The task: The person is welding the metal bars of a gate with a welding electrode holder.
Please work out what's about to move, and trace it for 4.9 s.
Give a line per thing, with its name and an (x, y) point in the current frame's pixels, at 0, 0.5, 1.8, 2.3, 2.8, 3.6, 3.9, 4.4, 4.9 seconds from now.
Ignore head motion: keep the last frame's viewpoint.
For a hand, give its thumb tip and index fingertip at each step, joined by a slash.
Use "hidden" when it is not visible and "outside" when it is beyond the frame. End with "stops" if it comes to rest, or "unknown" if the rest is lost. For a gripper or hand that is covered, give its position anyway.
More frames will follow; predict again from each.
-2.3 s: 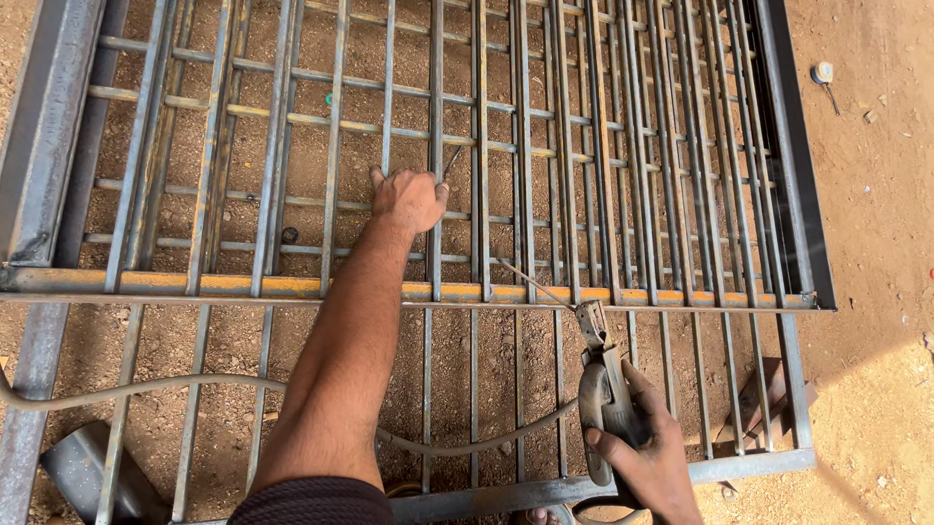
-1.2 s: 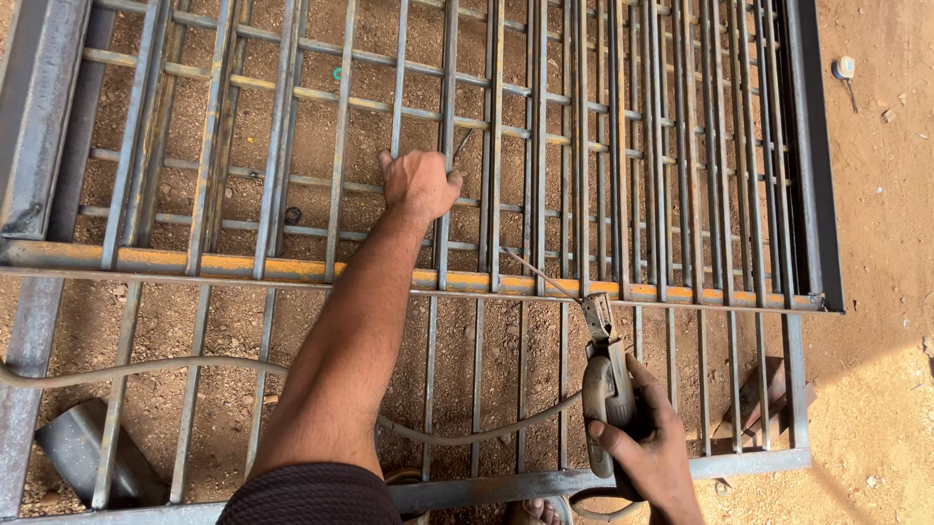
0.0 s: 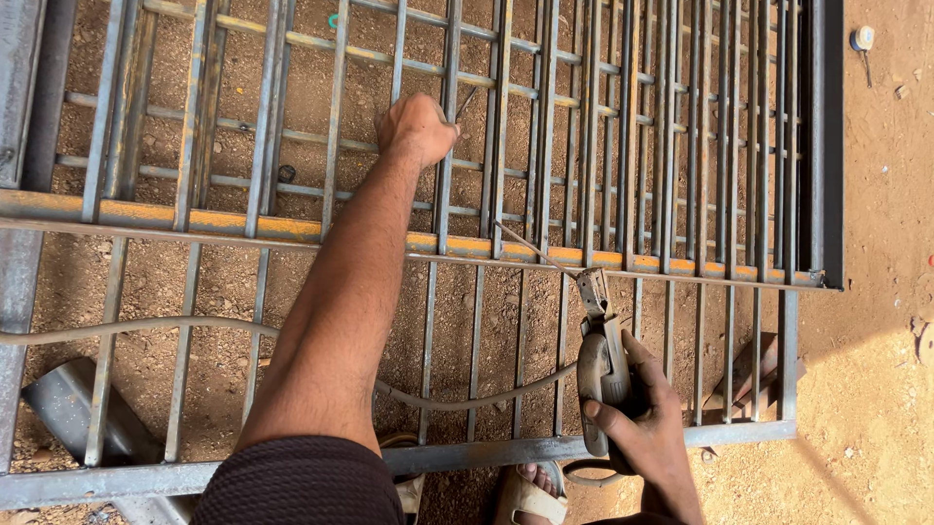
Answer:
welding electrode holder: (604, 354) (605, 357) (568, 350) (563, 353) (562, 348) (561, 346) (578, 332) (534, 340) (531, 338)
left hand: (455, 136)/(440, 134) (454, 135)/(437, 137) (452, 132)/(439, 135) (450, 134)/(440, 131) (452, 132)/(437, 133) (454, 128)/(436, 125) (434, 109)/(431, 106) (408, 114)/(385, 125) (405, 111)/(389, 121)
right hand: (594, 408)/(626, 338) (595, 409)/(627, 340) (560, 402)/(584, 331) (555, 402)/(582, 330) (554, 398)/(579, 326) (555, 394)/(578, 323) (566, 387)/(593, 315) (533, 398)/(556, 317) (523, 396)/(554, 318)

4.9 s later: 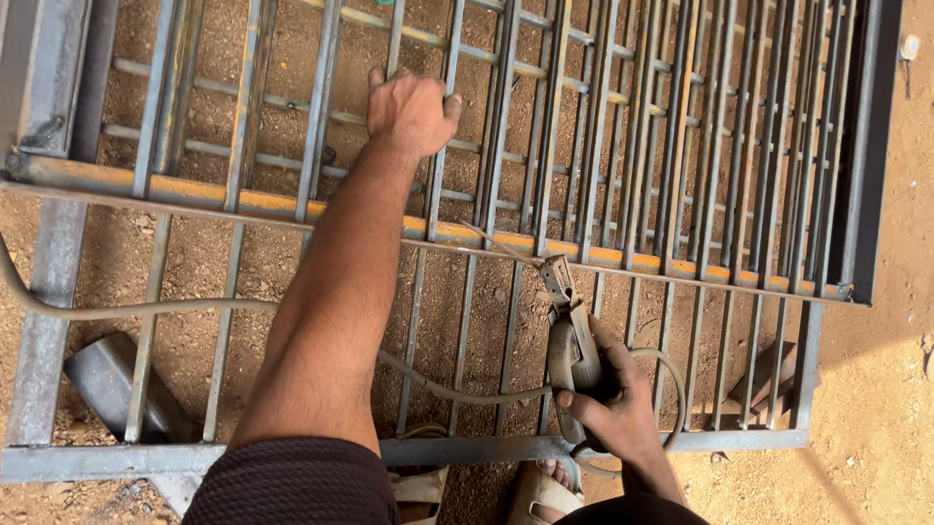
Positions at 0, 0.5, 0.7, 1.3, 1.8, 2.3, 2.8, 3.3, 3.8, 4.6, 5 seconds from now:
welding electrode holder: (574, 341) (576, 342) (577, 342) (580, 342) (575, 341) (574, 338) (576, 339) (570, 338) (567, 335) (558, 335) (555, 335)
right hand: (566, 399)/(596, 322) (568, 400)/(600, 323) (569, 400)/(600, 324) (573, 399)/(602, 321) (572, 398)/(597, 321) (571, 398)/(595, 319) (571, 397)/(596, 320) (567, 394)/(591, 320) (563, 390)/(589, 317) (552, 390)/(577, 315) (549, 390)/(574, 316)

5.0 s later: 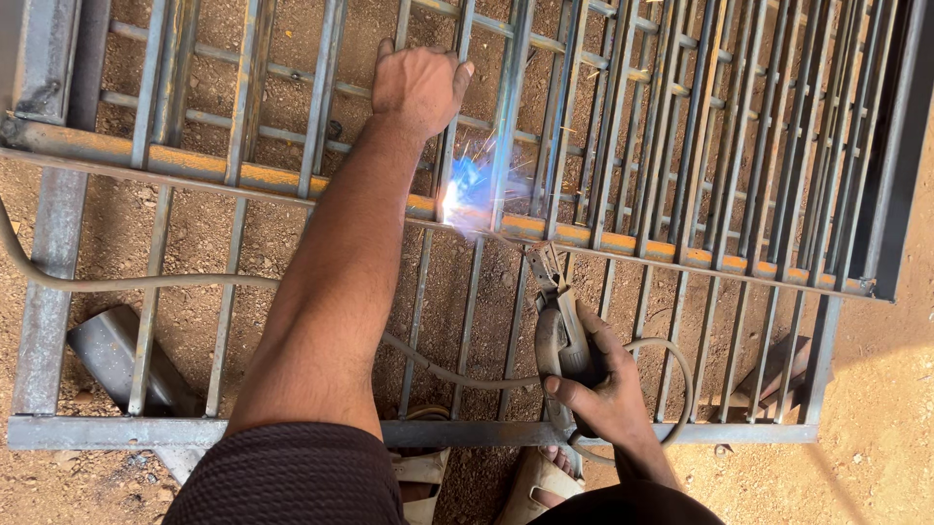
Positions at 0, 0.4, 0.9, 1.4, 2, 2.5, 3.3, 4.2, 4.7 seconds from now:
welding electrode holder: (562, 328) (559, 327) (576, 324) (819, 120) (677, 136) outside (813, 69) (561, 305) (524, 305)
left hand: (468, 67)/(439, 80) (470, 61)/(441, 75) (426, 95)/(410, 95) (441, 183)/(430, 164) (455, 94)/(414, 58) (392, 104)/(364, 89) (419, 134)/(419, 88) (413, 41)/(392, 42) (405, 64)/(384, 70)
right hand: (554, 384)/(582, 309) (551, 382)/(580, 307) (567, 379)/(599, 299) (894, 81)/(877, 45) (772, 121)/(690, 91) (876, 99)/(850, 104) (756, 190)/(847, 139) (557, 391)/(581, 350) (529, 394)/(555, 348)

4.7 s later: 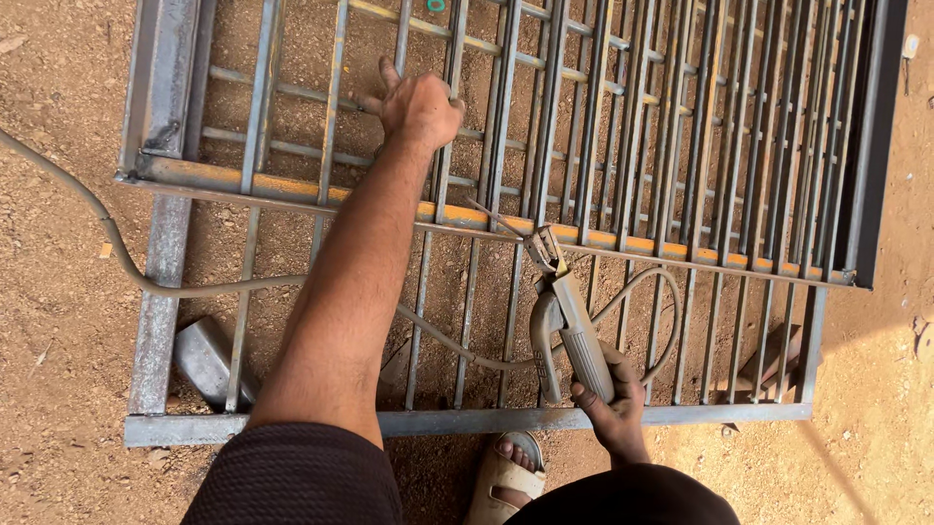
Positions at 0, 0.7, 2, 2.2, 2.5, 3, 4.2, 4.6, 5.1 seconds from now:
welding electrode holder: (566, 311) (552, 311) (546, 314) (547, 314) (557, 309) (551, 285) (531, 305) (525, 301) (521, 300)
left hand: (461, 109)/(442, 114) (463, 105)/(442, 102) (469, 105)/(449, 107) (468, 105)/(448, 106) (471, 103)/(447, 71) (410, 101)/(399, 97) stops
right hand: (576, 386)/(594, 346) (560, 383)/(575, 342) (557, 387)/(570, 343) (558, 386)/(567, 342) (569, 378)/(578, 337) (555, 365)/(563, 331) (543, 377)/(555, 340) (536, 377)/(549, 341) (532, 375)/(545, 340)

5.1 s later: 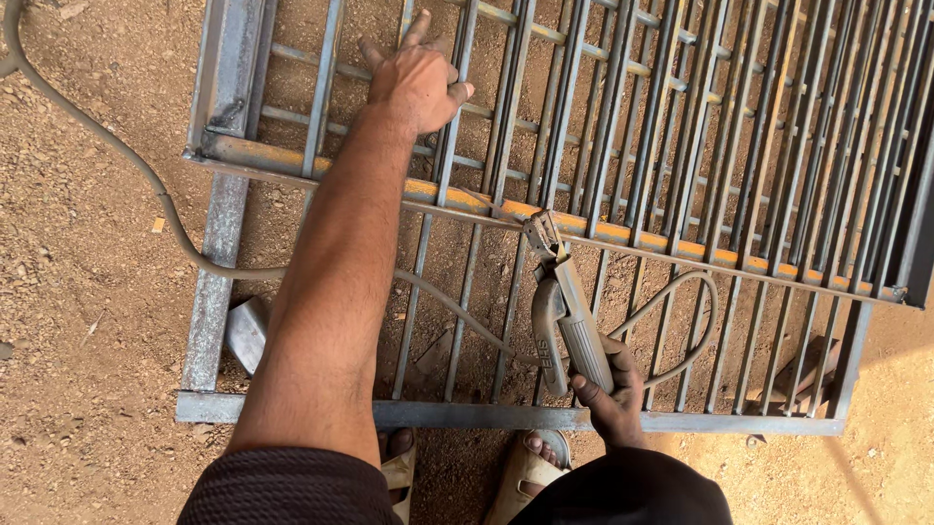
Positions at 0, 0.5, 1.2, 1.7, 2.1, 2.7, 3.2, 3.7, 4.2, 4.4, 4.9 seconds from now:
welding electrode holder: (566, 302) (566, 301) (555, 302) (549, 302) (547, 303) (555, 303) (538, 293) (537, 290) (522, 286) (515, 286) (511, 289)
left hand: (468, 95)/(450, 89) (469, 95)/(442, 88) (467, 92)/(442, 89) (469, 91)/(441, 95) (464, 92)/(437, 96) (469, 66)/(449, 56) (430, 68)/(415, 53) (427, 67)/(414, 62) (424, 67)/(411, 57) stops
right hand: (576, 379)/(588, 343) (575, 378)/(588, 341) (565, 377)/(579, 342) (557, 376)/(575, 336) (554, 377)/(570, 339) (561, 376)/(576, 340) (546, 372)/(564, 329) (544, 369)/(562, 328) (528, 365)/(544, 326) (521, 365)/(537, 324) (517, 368)/(533, 327)

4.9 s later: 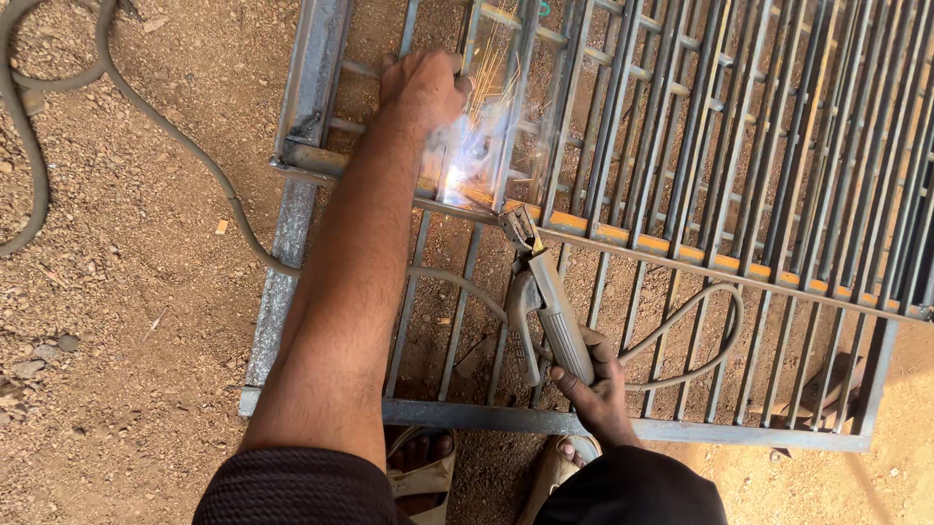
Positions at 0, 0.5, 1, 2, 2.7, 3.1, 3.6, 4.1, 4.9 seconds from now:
welding electrode holder: (547, 296) (543, 295) (546, 297) (540, 286) (541, 285) (519, 277) (508, 278) (502, 276) (491, 277)
left hand: (469, 85)/(456, 72) (467, 80)/(456, 72) (473, 81)/(459, 72) (422, 72)/(397, 85) (430, 75)/(398, 87) (420, 76)/(396, 82) (415, 71)/(400, 68) (406, 68)/(392, 69) (409, 65)/(392, 69)
right hand: (554, 372)/(568, 333) (551, 372)/(565, 333) (554, 373)/(565, 336) (559, 365)/(572, 322) (555, 363)/(569, 320) (535, 359)/(550, 317) (523, 355)/(536, 313) (519, 356)/(531, 314) (513, 357)/(519, 312)

